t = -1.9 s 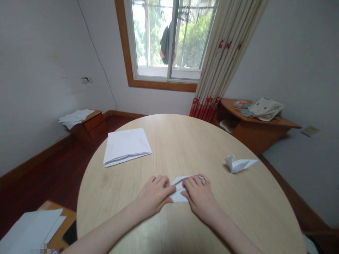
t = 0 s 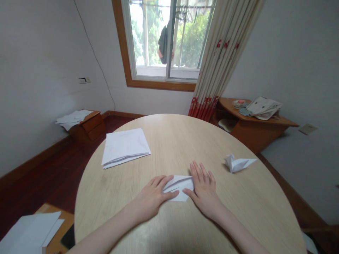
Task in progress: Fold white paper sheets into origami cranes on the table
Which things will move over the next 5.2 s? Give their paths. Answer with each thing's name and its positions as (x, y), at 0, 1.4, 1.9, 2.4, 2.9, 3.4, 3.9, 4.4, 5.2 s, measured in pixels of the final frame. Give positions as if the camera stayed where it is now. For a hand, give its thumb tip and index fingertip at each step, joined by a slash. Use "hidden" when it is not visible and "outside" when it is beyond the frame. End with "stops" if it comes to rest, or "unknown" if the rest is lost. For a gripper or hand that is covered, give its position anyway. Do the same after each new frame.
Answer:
partly folded white origami paper: (179, 188) (179, 187) (178, 189) (178, 188) (177, 187) (176, 180) stops
left hand: (161, 197)/(180, 193) (160, 196)/(180, 193) (161, 197)/(179, 193) (166, 199)/(175, 192) (177, 207)/(175, 190) (174, 193)/(176, 176) (171, 193)/(164, 174) (170, 194)/(174, 182) (177, 189)/(176, 191)
right hand: (186, 183)/(191, 164) (201, 184)/(183, 170) (189, 189)/(174, 179) (182, 191)/(173, 179) (182, 191)/(172, 179) (180, 188)/(175, 174) (180, 190)/(189, 170) (179, 190)/(184, 169) (182, 189)/(177, 182)

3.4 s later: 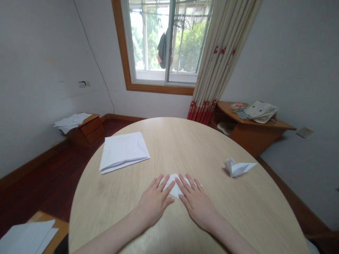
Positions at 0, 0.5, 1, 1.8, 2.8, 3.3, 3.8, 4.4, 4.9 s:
left hand: (173, 199)/(175, 181) (170, 199)/(163, 179) (169, 200)/(174, 187) (176, 195)/(175, 197) (173, 190)/(170, 194) (173, 191)/(172, 190) (171, 194)/(172, 189) (166, 194)/(172, 189) (167, 196)/(178, 189)
right hand: (179, 194)/(174, 179) (180, 196)/(188, 175) (178, 195)/(183, 174) (182, 195)/(177, 187) (181, 190)/(182, 194) (180, 191)/(182, 193) (184, 191)/(187, 190) (192, 192)/(192, 191) (192, 194)/(189, 192)

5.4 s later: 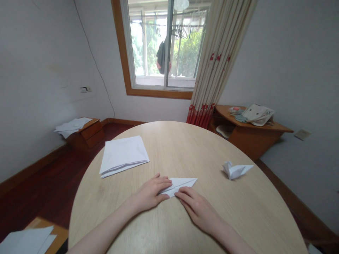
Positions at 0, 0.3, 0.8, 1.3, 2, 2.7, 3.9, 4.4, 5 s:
partly folded white origami paper: (175, 186) (174, 186) (174, 191) (176, 191) (174, 190) (174, 192) (177, 196) stops
left hand: (169, 198)/(176, 186) (169, 195)/(174, 187) (168, 195)/(171, 198) (172, 205)/(172, 210) (168, 199)/(172, 198) (174, 199)/(172, 196) (173, 197)/(173, 200) (174, 198)/(172, 199) (174, 200)/(171, 199)
right hand: (183, 200)/(173, 196) (183, 201)/(172, 194) (184, 196)/(174, 190) (181, 198)/(174, 187) (181, 201)/(173, 192) (184, 201)/(172, 193) (182, 195)/(182, 199) stops

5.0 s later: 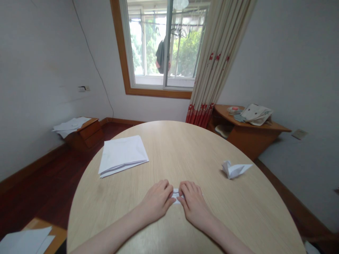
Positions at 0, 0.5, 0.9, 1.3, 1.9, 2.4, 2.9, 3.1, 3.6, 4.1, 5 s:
left hand: (174, 199)/(171, 199) (173, 202)/(170, 197) (174, 204)/(172, 191) (173, 202)/(176, 193) (173, 201)/(179, 200) (173, 195)/(177, 200) (172, 193)/(173, 198) (171, 193)/(173, 194) (170, 194)/(169, 190) (172, 200)/(166, 193) (169, 191)/(173, 194)
right hand: (181, 196)/(180, 197) (183, 197)/(183, 194) (190, 198)/(188, 191) (193, 197)/(188, 192) (186, 199)/(172, 197) (181, 198)/(176, 200) (180, 194)/(176, 198) (181, 195)/(177, 195) (181, 195)/(174, 192) (182, 194)/(177, 194) (185, 192)/(182, 197)

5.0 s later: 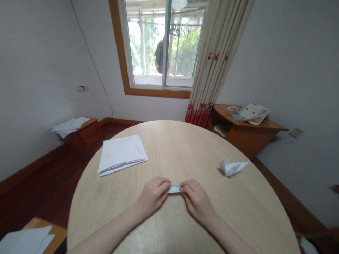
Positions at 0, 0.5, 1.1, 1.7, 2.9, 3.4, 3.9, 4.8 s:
partly folded white origami paper: (174, 188) (174, 191) (174, 192) (174, 194) (174, 198) (174, 198) (174, 196) (172, 184)
left hand: (167, 189)/(171, 191) (170, 194)/(172, 193) (173, 195)/(174, 197) (171, 199)/(174, 201) (169, 194)/(170, 192) (169, 192)/(172, 196) (169, 195)/(172, 197) (172, 198)/(171, 181)
right hand: (183, 189)/(180, 194) (182, 195)/(176, 199) (179, 196)/(178, 201) (176, 197)/(172, 198) (178, 190)/(177, 194) (179, 192)/(175, 196) (178, 207)/(172, 189) (173, 197)/(172, 178)

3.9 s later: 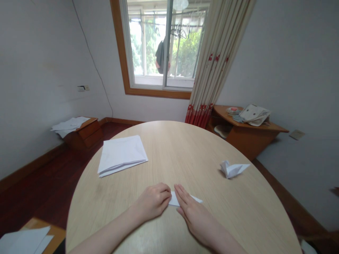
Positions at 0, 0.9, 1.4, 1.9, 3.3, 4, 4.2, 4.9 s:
partly folded white origami paper: (174, 198) (172, 185) (171, 185) (172, 184) (172, 194) (172, 193) (171, 193) (172, 196)
left hand: (169, 196)/(172, 199) (172, 199)/(171, 183) (173, 201)/(171, 182) (166, 197)/(169, 185) (165, 200)/(171, 190) (165, 194)/(168, 194) (165, 190)/(168, 189) (168, 188)/(166, 190)
right hand: (179, 209)/(172, 191) (174, 199)/(173, 180) (174, 199)/(174, 180) (176, 196)/(173, 181) (182, 196)/(172, 192) (180, 195)/(172, 192) (179, 192)/(172, 190) (176, 187)/(176, 192)

